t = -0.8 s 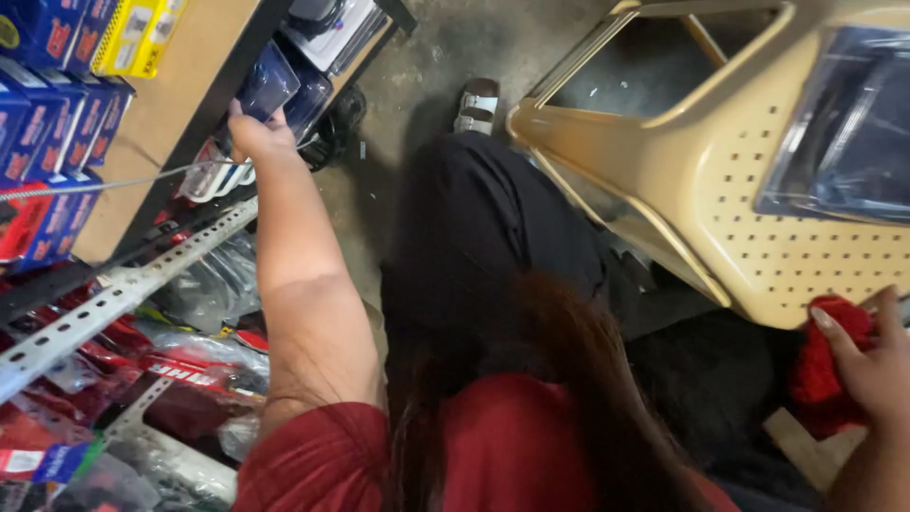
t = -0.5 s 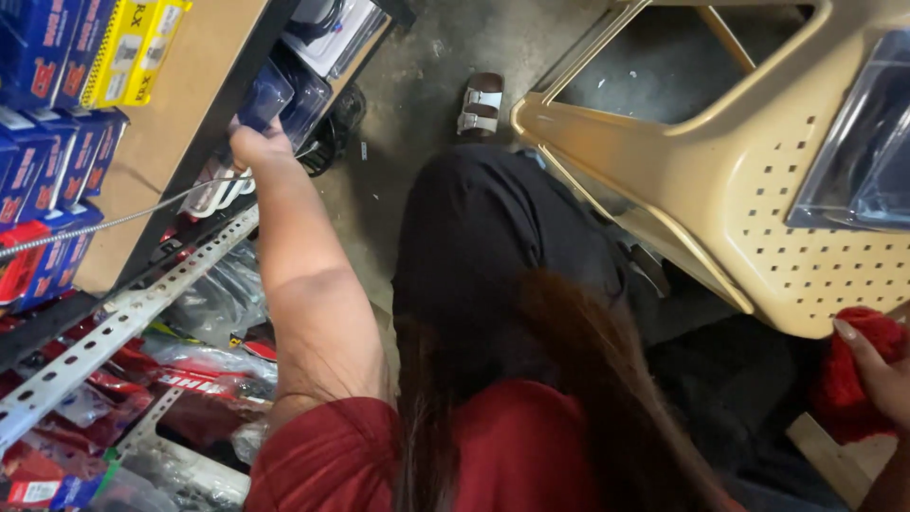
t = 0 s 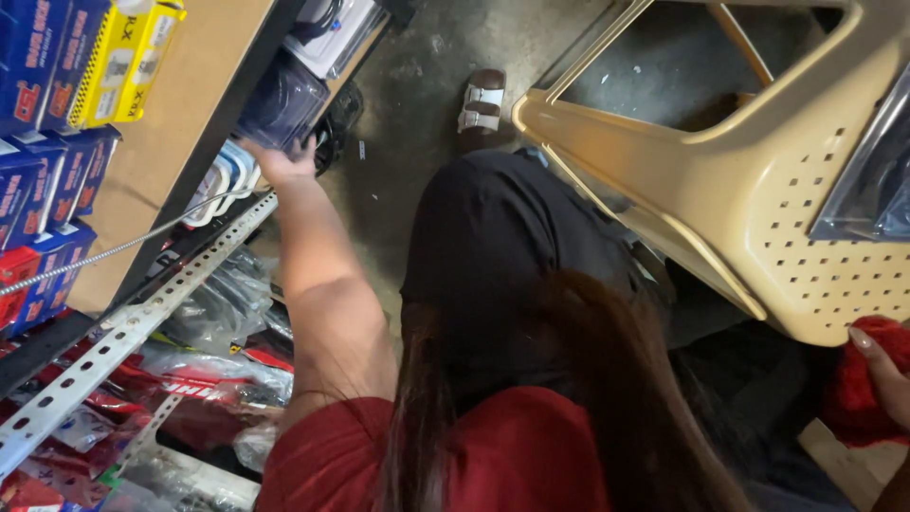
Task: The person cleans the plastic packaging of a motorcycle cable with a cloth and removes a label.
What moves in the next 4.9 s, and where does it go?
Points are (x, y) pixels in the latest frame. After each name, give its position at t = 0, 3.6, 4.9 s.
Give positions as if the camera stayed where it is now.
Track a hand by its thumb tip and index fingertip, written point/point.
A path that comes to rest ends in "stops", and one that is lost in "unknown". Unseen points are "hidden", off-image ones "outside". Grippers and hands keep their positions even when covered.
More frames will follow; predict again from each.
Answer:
red cloth: (870, 381) outside outside
clear plastic package with coiled black cable: (873, 178) outside outside
dark bluish plastic blister package: (279, 104) hidden (293, 68)
right hand: (857, 335)/(853, 340) outside outside

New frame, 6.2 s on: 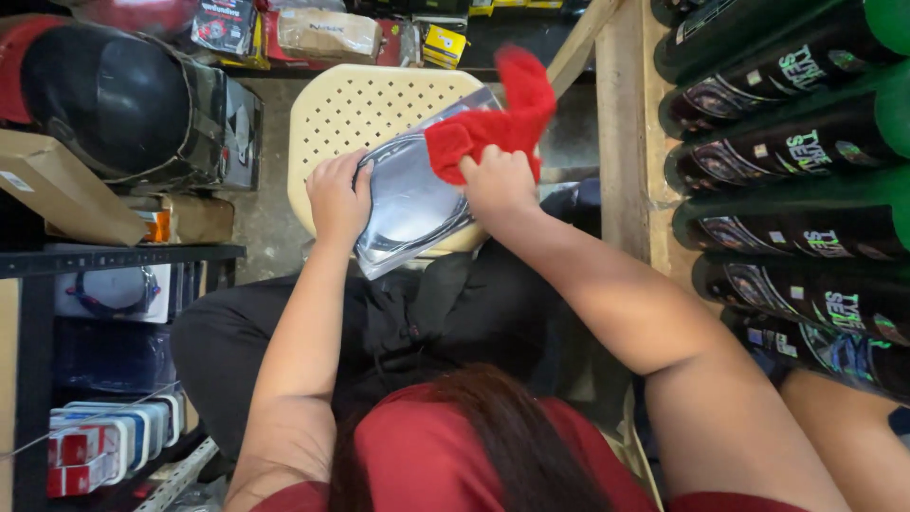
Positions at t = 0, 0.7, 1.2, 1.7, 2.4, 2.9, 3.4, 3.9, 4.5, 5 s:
red cloth: (493, 125) (400, 159) (325, 171) (337, 167) (405, 115) (425, 117) (402, 131) (316, 182) (317, 145) (375, 130)
clear plastic package with coiled black cable: (424, 185) (415, 169) (413, 178) (419, 173) (366, 164) (364, 161) (375, 169) (396, 165) (402, 152) (387, 148)
left hand: (369, 167)/(365, 153) (450, 187)/(435, 141) (374, 182)/(344, 142) (377, 141)/(356, 114) (472, 151)/(468, 115) (493, 115)/(473, 83) (444, 133)/(426, 127) (348, 224)/(329, 180) (334, 112)/(295, 79) (428, 163)/(415, 122)
right hand: (458, 194)/(466, 165) (454, 191)/(452, 144) (464, 232)/(448, 166) (467, 244)/(443, 171) (472, 236)/(453, 182) (471, 231)/(457, 185) (462, 225)/(449, 177) (453, 218)/(437, 157) (473, 204)/(434, 159) (464, 217)/(440, 168)

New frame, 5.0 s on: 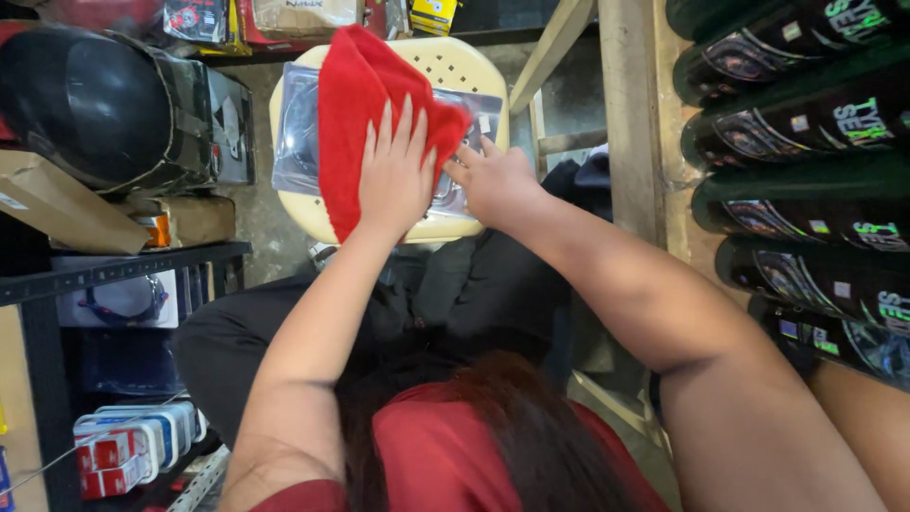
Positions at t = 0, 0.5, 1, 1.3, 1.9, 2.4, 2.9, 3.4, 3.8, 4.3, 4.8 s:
red cloth: (373, 121) (302, 165) (379, 96) (365, 146) (408, 211) (399, 203) (399, 199) (395, 200) stops
clear plastic package with coiled black cable: (387, 139) (376, 149) (446, 146) (445, 115) (436, 106) (429, 87) (432, 88) (429, 88) (427, 87) (419, 87) (423, 95)
left hand: (429, 153)/(414, 110) (315, 136)/(263, 110) (415, 105)/(390, 58) (397, 173)/(380, 135) (473, 254)/(462, 223) (466, 247)/(468, 217) (462, 249)/(467, 213) (458, 251)/(462, 216) (455, 250)/(460, 215) (455, 251)/(463, 211) (432, 254)/(444, 219)
right hand: (469, 208)/(443, 158) (456, 239)/(409, 187) (462, 244)/(407, 200) (449, 220)/(415, 178) (463, 220)/(421, 166) (456, 204)/(415, 153) (460, 203)/(416, 154) (457, 202)/(413, 152) (461, 202)/(413, 154) (458, 174)/(431, 125) (467, 185)/(425, 135)

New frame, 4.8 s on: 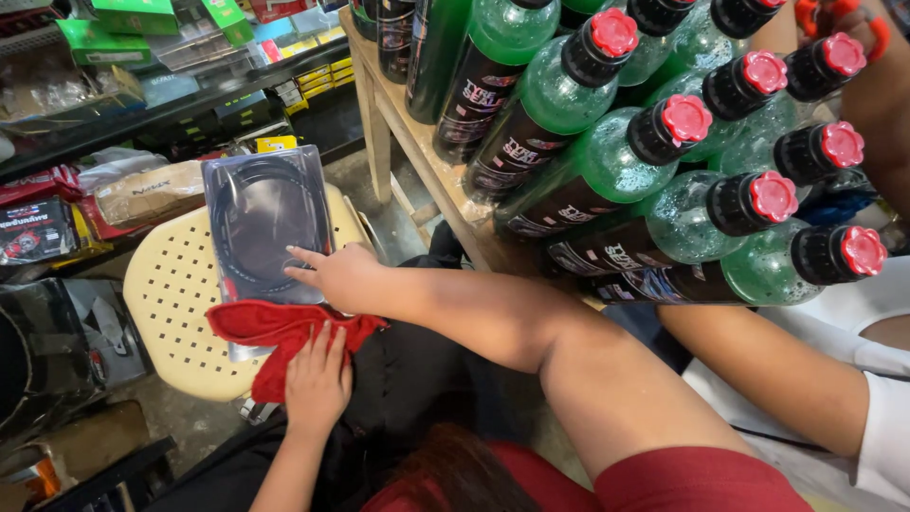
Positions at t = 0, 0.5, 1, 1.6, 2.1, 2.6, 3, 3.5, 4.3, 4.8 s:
red cloth: (284, 337) (252, 327) (226, 318) (217, 312) (206, 310) (214, 326) (200, 360) (206, 315) (197, 294) (313, 253)
clear plastic package with coiled black cable: (269, 235) (289, 229) (289, 232) (291, 230) (288, 229) (301, 249) (300, 263) (305, 260) (301, 264) (273, 282)
left hand: (345, 363)/(340, 327) (313, 358)/(294, 331) (290, 358)/(262, 325) (292, 356)/(238, 322) (265, 357)/(228, 321) (214, 367)/(213, 348) (170, 376)/(170, 363) (278, 343)/(240, 323) (207, 324)/(187, 319) (304, 294)/(281, 255)
right hand: (345, 289)/(288, 265) (338, 298)/(299, 269) (339, 300)/(296, 270) (338, 302)/(296, 270) (335, 301)/(291, 270) (343, 312)/(316, 287) (362, 319)/(320, 288) (362, 319)/(316, 290) (360, 319)/(314, 291) (321, 306)/(298, 257)

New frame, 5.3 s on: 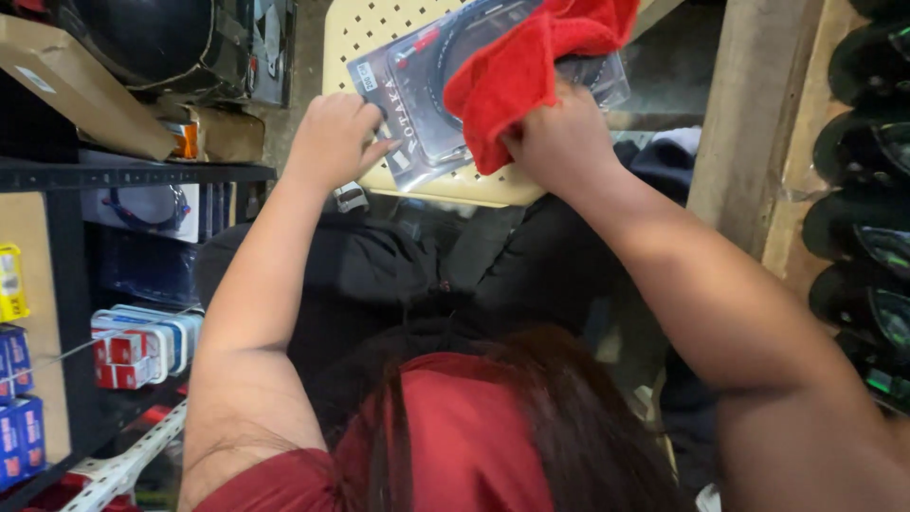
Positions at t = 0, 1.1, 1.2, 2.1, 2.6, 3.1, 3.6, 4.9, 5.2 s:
red cloth: (523, 68) (509, 84) (508, 85) (503, 86) (499, 88) (492, 91) (491, 90) (482, 93) (483, 96)
left hand: (394, 146)/(371, 128) (357, 102)/(353, 105) (345, 101)/(345, 102) (391, 143)/(369, 117) (374, 110)/(364, 107) (385, 124)/(366, 119) (385, 121)/(368, 121) (382, 138)/(358, 128) (368, 135)/(355, 128)
right hand: (503, 136)/(511, 107) (509, 140)/(516, 117) (511, 138)/(516, 119) (508, 137)/(512, 112) (512, 142)/(524, 125) (515, 138)/(527, 123) (514, 136)/(527, 126) (510, 136)/(524, 124) (509, 136)/(520, 121)

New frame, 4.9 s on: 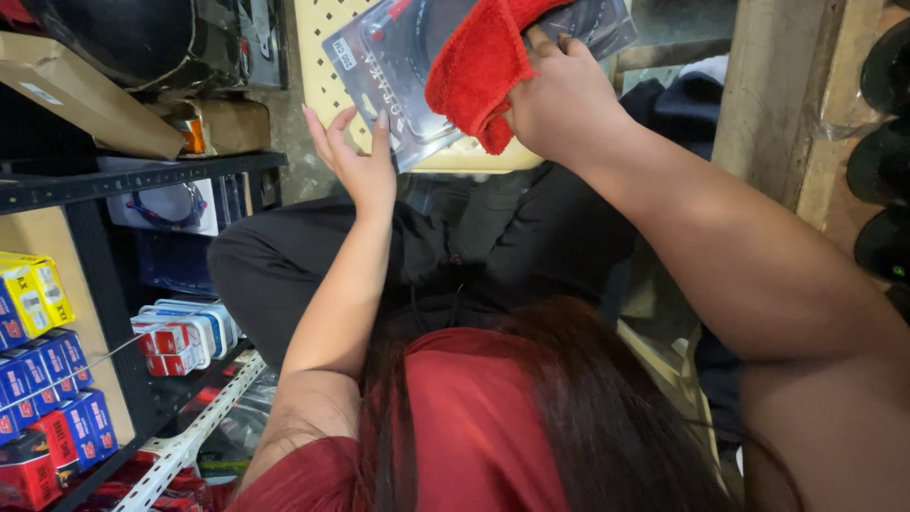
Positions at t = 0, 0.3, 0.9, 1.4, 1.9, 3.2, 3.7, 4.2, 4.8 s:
red cloth: (481, 65) (482, 69) (481, 74) (483, 77) (481, 81) (484, 79) (487, 79) stops
clear plastic package with coiled black cable: (462, 60) (463, 63) (462, 69) (464, 71) (464, 75) (463, 73) (463, 77) stops
left hand: (382, 121)/(356, 113) (367, 119)/(353, 113) (375, 120)/(353, 98) (381, 123)/(368, 117) (380, 120)/(370, 119) (381, 117)/(369, 121) (381, 130)/(371, 132) (388, 144)/(378, 144) (373, 134)/(377, 147)
right hand: (512, 110)/(527, 96) (511, 110)/(523, 92) (514, 111)/(529, 100) (514, 109)/(525, 93) (514, 108)/(523, 91) (520, 108)/(520, 88) (519, 105)/(517, 78) (535, 103)/(529, 71) (533, 104)/(529, 75)

